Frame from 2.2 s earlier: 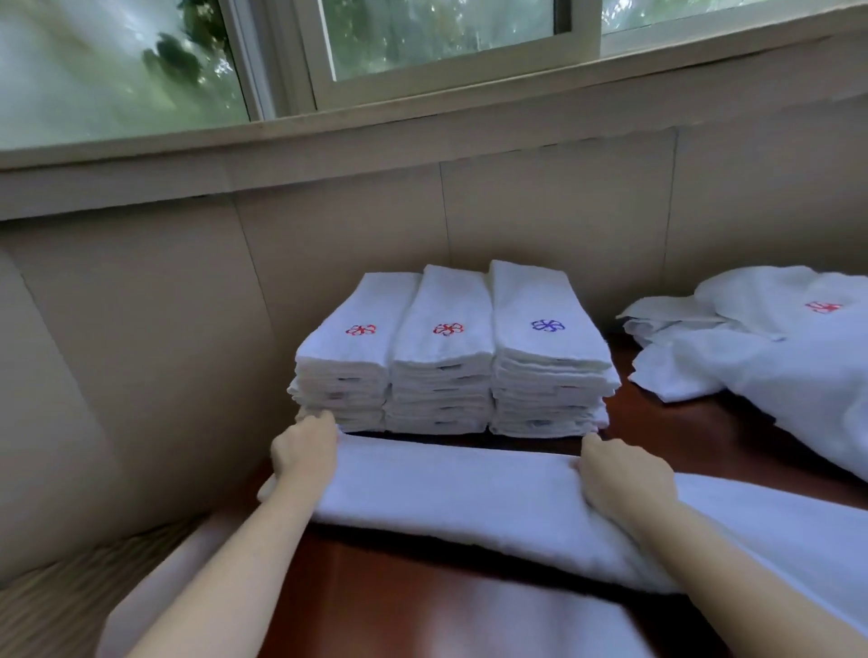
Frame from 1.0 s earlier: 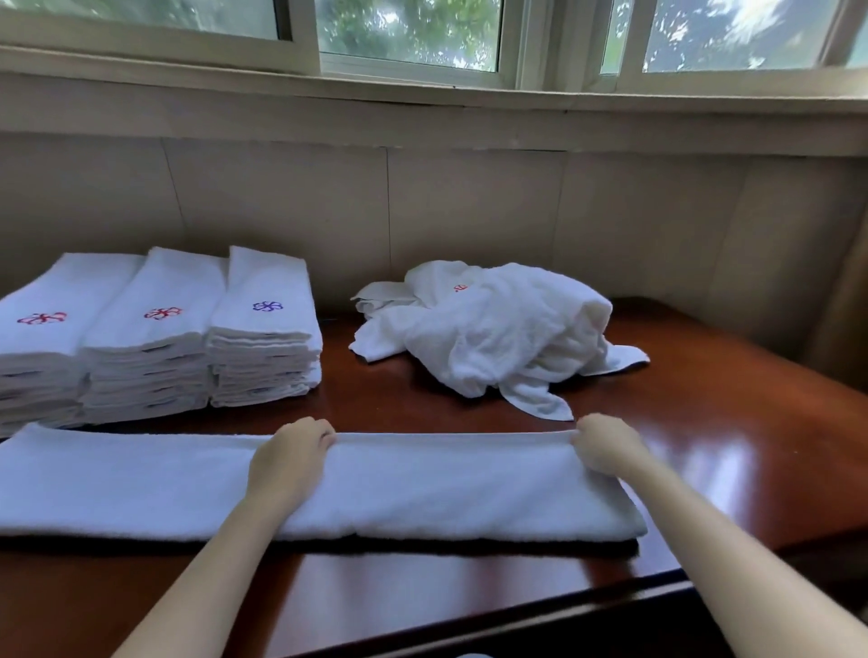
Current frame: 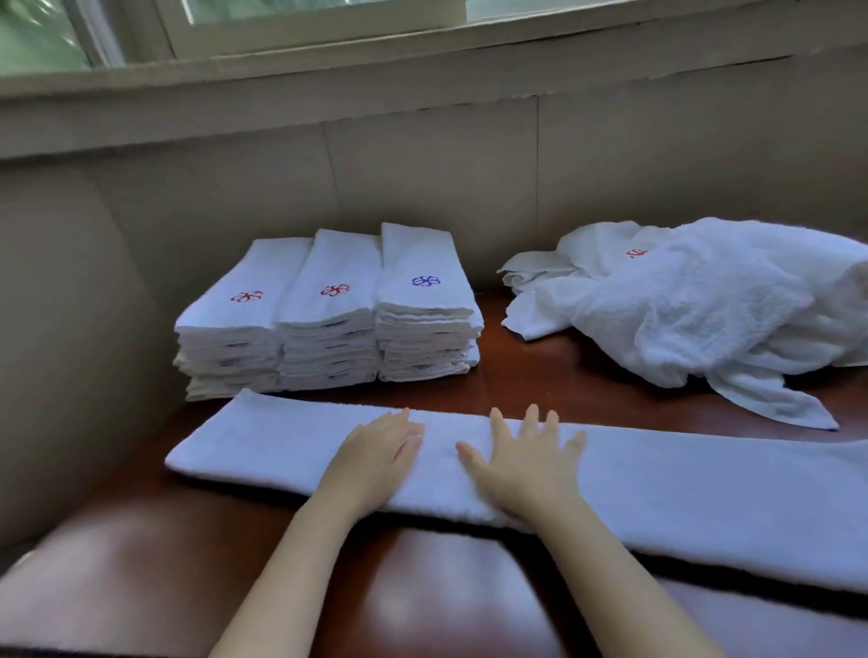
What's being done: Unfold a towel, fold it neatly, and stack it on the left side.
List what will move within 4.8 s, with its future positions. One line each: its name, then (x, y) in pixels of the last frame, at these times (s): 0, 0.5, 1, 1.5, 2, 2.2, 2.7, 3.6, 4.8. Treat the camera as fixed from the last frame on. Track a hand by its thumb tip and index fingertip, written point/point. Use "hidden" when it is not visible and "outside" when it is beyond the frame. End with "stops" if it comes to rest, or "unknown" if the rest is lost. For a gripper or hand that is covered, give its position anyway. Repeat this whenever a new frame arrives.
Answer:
white towel with red flower: (502, 475) (499, 471) (512, 476) (543, 472) (675, 483) (680, 487) (663, 487) (604, 467) (602, 472)
left hand: (414, 433)/(424, 418) (422, 427)/(422, 401) (265, 425)/(248, 429) (427, 393)/(444, 380) (546, 444)/(495, 406) (550, 455)/(500, 418) (538, 464)/(481, 407) (473, 445)/(458, 450) (493, 504)/(472, 494)
right hand: (462, 442)/(496, 408) (445, 446)/(440, 425) (441, 443)/(444, 439) (567, 419)/(555, 412) (865, 465)/outside outside (867, 440)/(867, 410) (758, 432)/(786, 419) (751, 410)/(765, 413)

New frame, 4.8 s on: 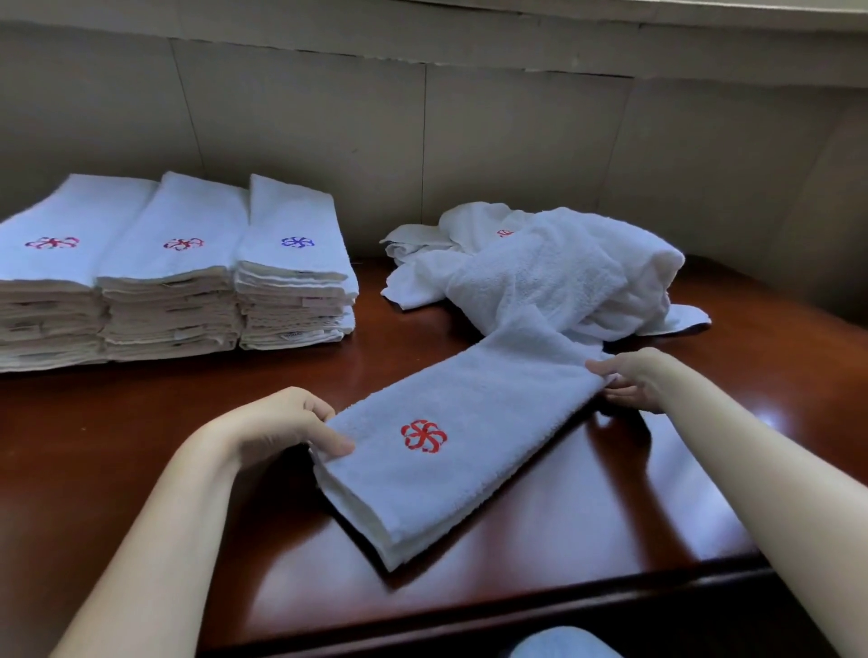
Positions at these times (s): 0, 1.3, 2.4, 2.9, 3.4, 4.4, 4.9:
white towel with red flower: (461, 427) (452, 427) (124, 239) (125, 225) (110, 233) (76, 213) (76, 213)
white towel with red flower: (570, 271) (570, 271) (570, 271) (570, 271) (570, 271) (568, 268) (487, 295)
left hand: (354, 465)/(337, 459) (350, 463)/(350, 456) outside outside outside (488, 286)/(472, 278) (350, 228)/(335, 213)
right hand: (580, 369)/(589, 372) (540, 359)/(571, 364) (128, 206)/(158, 209) (133, 177)/(125, 134) (77, 224)/(94, 238) (540, 282)/(540, 270) (487, 296)/(491, 283)

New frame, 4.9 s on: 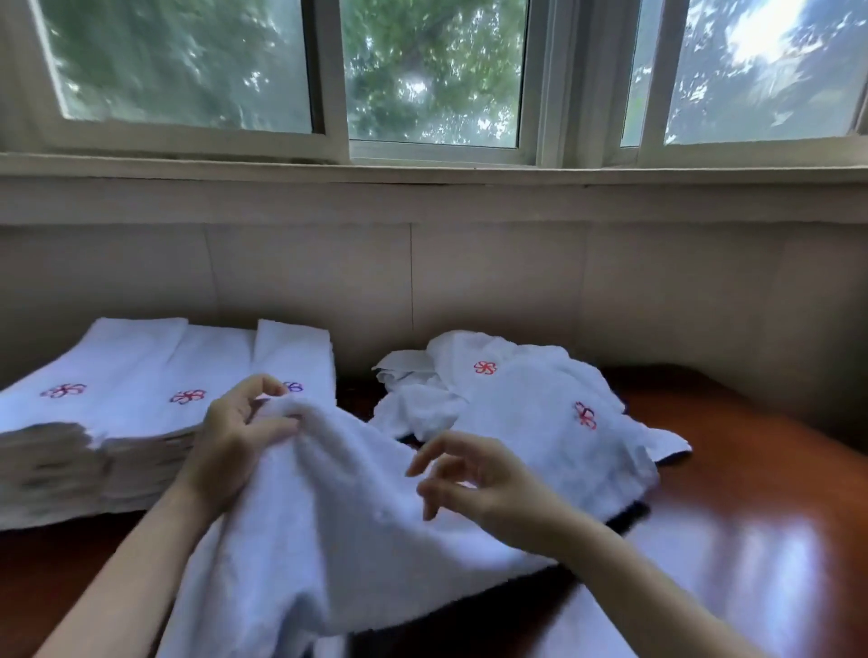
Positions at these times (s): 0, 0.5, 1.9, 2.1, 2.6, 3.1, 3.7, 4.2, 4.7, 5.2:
white towel with red flower: (387, 516) (336, 591) (306, 646) (319, 618) (321, 428) (336, 597) (317, 657) (334, 655) (329, 599) (356, 582)
left hand: (298, 428)/(289, 412) (248, 622)/(241, 601) (70, 639)/(97, 603) outside outside outside/(148, 649) outside/(19, 640) (18, 531)/(27, 506) outside outside
right hand: (411, 489)/(409, 482) (490, 647)/(488, 614) (425, 543)/(425, 534) (466, 476)/(457, 459) (563, 428)/(545, 443) (492, 638)/(504, 608) (449, 536)/(427, 496) (450, 488)/(429, 467) (459, 438)/(454, 429) (466, 568)/(452, 538)

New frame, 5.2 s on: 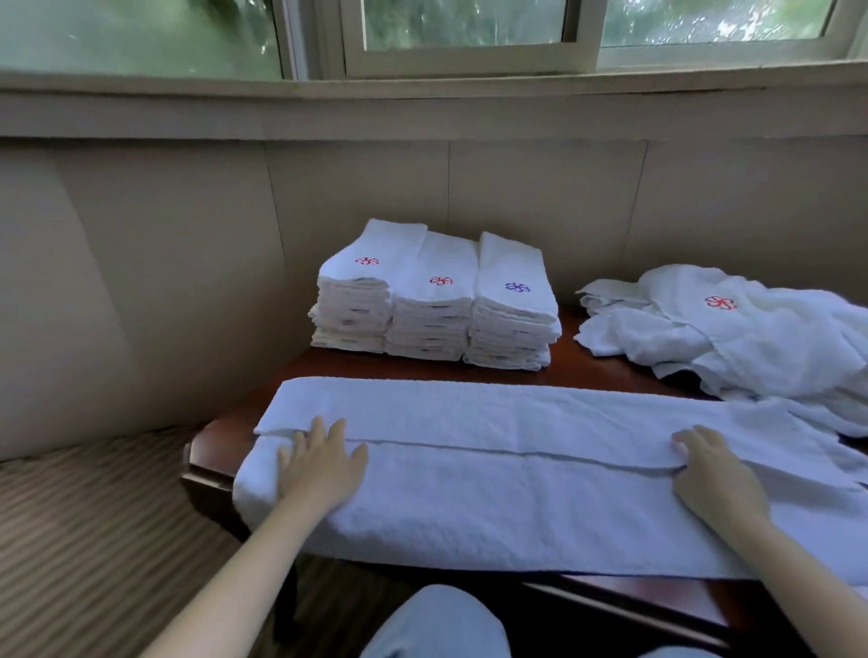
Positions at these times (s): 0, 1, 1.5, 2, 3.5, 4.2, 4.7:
white towel with red flower: (529, 475) (506, 470) (542, 480) (536, 478) (535, 439) (509, 405) (517, 423)
left hand: (360, 440)/(338, 414) (567, 409)/(549, 393) (599, 433)/(573, 400) (570, 400)/(567, 400) (258, 417)/(277, 415) (331, 358)/(330, 338) (523, 392)/(519, 387)

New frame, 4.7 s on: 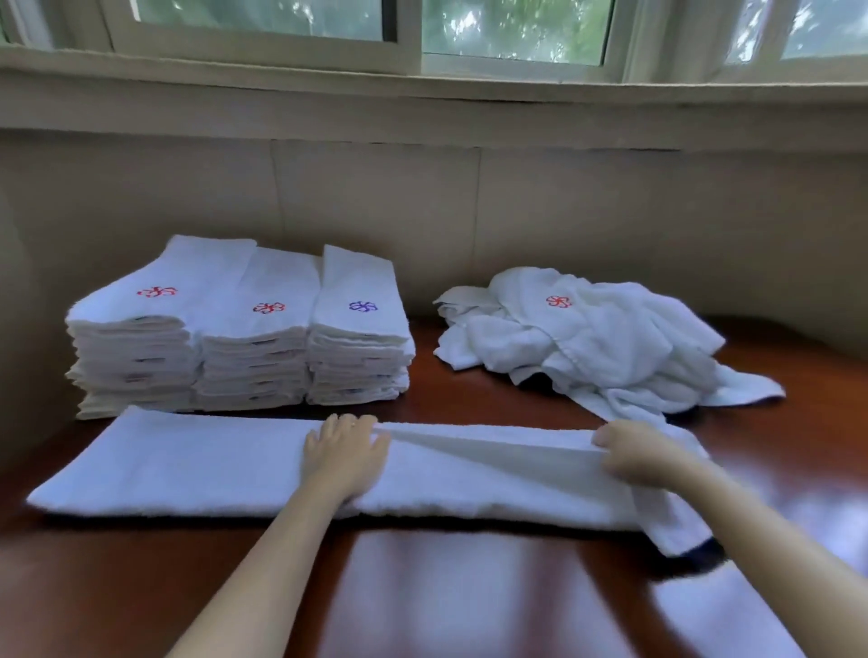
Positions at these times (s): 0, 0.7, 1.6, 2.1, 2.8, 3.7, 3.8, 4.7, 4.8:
white towel with red flower: (373, 472) (410, 499) (383, 518) (410, 519) (436, 508) (570, 517) (572, 517) (406, 427) (395, 426)
left hand: (378, 431)/(376, 422) (391, 440)/(395, 438) (391, 491)/(341, 463) (279, 474)/(250, 445) (365, 465)/(380, 425) (465, 487)/(395, 460) (466, 488)/(405, 480) (306, 382)/(313, 385) (312, 433)/(345, 401)
right hand: (617, 456)/(614, 467) (705, 482)/(710, 479) (704, 474)/(691, 456) (404, 496)/(413, 455) (473, 390)/(415, 418) (739, 501)/(718, 495) (733, 492)/(719, 483) (417, 405)/(400, 407) (442, 364)/(407, 368)

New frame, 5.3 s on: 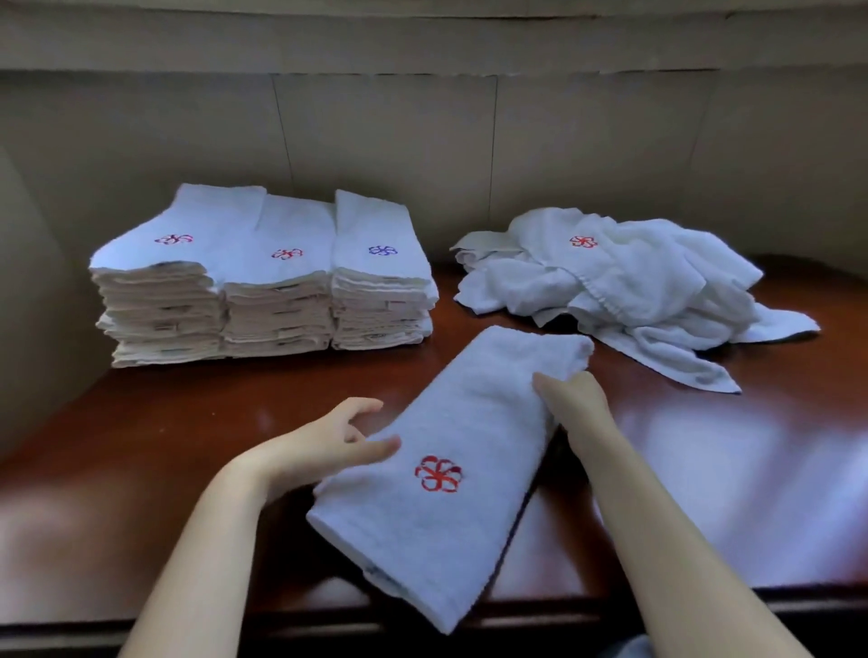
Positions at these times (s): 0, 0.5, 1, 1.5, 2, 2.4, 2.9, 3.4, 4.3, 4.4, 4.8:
white towel with red flower: (464, 454) (449, 461) (450, 441) (444, 446) (412, 406) (283, 184) (293, 228) stops
white towel with red flower: (617, 263) (617, 263) (617, 263) (617, 263) (617, 263) (617, 263) (617, 263) (617, 263) (611, 272) (607, 264) (514, 330)
left hand: (403, 440)/(391, 418) (393, 460)/(396, 462) (384, 432)/(358, 452) (377, 436)/(364, 406) (341, 410)/(360, 364) (235, 191)/(229, 177) (239, 249)/(242, 255) (261, 244)/(252, 229) (594, 279)/(594, 278) (594, 262)/(604, 275) (489, 342)/(492, 335)
right hand: (537, 379)/(543, 380) (539, 339)/(576, 328) (546, 337)/(564, 347) (566, 349)/(616, 356) (479, 342)/(492, 294) (319, 148)/(335, 118) (317, 224)/(332, 203) (281, 234)/(285, 224) (602, 269)/(605, 270) (592, 265)/(588, 272) (528, 355)/(531, 362)

